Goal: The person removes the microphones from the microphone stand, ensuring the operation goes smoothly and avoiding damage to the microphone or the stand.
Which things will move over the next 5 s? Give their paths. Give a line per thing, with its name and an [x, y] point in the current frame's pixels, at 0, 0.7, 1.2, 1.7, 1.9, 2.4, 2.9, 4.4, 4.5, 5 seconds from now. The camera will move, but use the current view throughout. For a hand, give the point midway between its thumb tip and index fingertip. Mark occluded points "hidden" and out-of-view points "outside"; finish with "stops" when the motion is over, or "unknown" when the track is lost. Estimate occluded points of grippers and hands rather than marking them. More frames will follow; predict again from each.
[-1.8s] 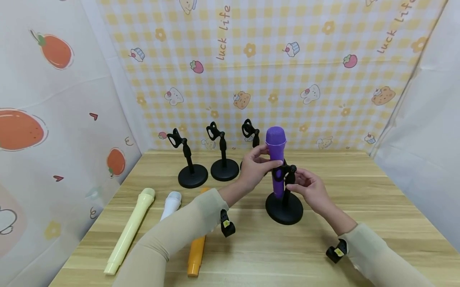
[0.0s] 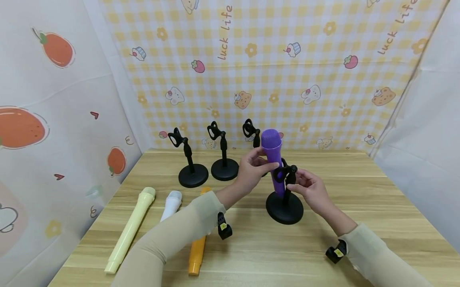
purple microphone: [275, 164] [269, 164] [268, 167] [264, 173] [262, 177] [260, 185] [255, 192] [250, 211] [250, 212] [248, 217]
black microphone stand: [287, 195] [287, 194] [287, 194] [287, 194] [287, 195] [287, 195] [287, 194] [295, 175] [296, 172] [297, 164]
left hand: [273, 156] [265, 156] [264, 155] [261, 160] [259, 163] [258, 168] [252, 173] [250, 192] [250, 193] [247, 198]
right hand: [286, 178] [286, 178] [288, 179] [289, 180] [289, 180] [290, 180] [290, 180] [300, 159] [301, 157] [300, 148]

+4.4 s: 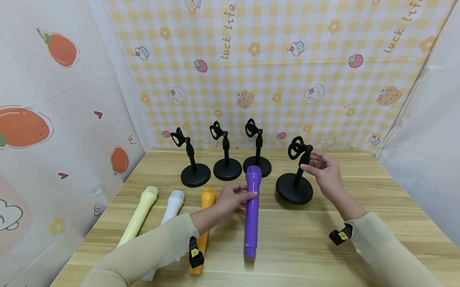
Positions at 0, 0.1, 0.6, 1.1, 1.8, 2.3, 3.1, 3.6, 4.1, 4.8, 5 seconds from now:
purple microphone: [252, 211] [252, 212] [250, 217] [248, 221] [246, 223] [245, 225] stops
black microphone stand: [298, 175] [299, 173] [300, 165] [301, 158] [303, 155] [305, 154] [304, 153] [303, 155] stops
left hand: [252, 192] [252, 193] [249, 199] [247, 202] [245, 206] [244, 208] stops
right hand: [303, 159] [304, 157] [303, 148] [304, 141] [305, 138] [307, 137] [305, 138] [304, 140] stops

